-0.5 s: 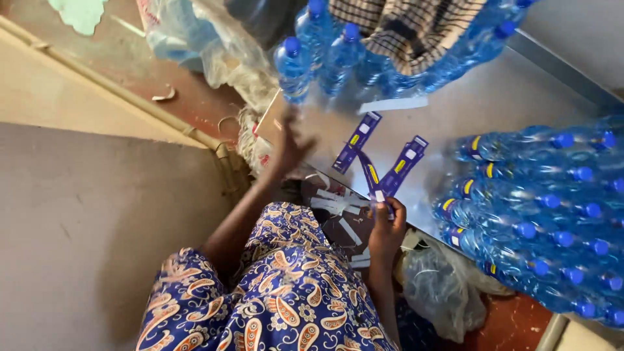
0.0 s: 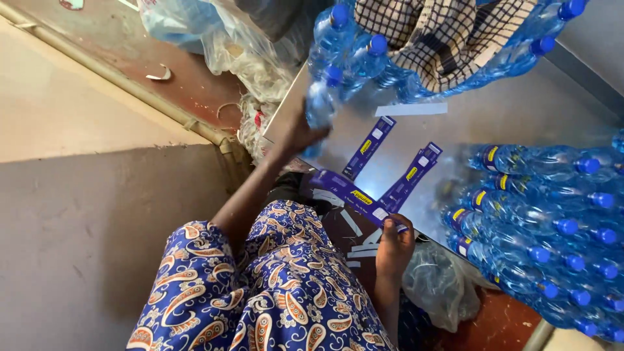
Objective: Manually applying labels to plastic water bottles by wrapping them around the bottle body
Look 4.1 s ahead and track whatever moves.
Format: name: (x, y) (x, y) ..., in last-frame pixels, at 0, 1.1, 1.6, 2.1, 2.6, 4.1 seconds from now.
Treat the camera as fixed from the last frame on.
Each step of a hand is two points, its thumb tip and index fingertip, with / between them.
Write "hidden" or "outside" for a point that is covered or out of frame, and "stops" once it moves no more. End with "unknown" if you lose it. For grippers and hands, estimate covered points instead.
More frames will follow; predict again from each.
clear blue plastic water bottle: (321, 109) (366, 141) (364, 140) (349, 136) (337, 144) (516, 194)
purple label strip with yellow logo: (360, 198) (335, 171) (337, 168) (322, 159) (312, 166) hidden
left hand: (333, 132)/(312, 90) (335, 160)/(330, 163) (343, 153)/(336, 158) (325, 141)/(322, 147) (312, 166)/(310, 161) (480, 190)/(506, 165)
right hand: (387, 218)/(392, 213) (354, 180)/(354, 183) (354, 177)/(352, 180) (344, 164)/(339, 163) (325, 177)/(331, 162) (414, 204)/(423, 207)

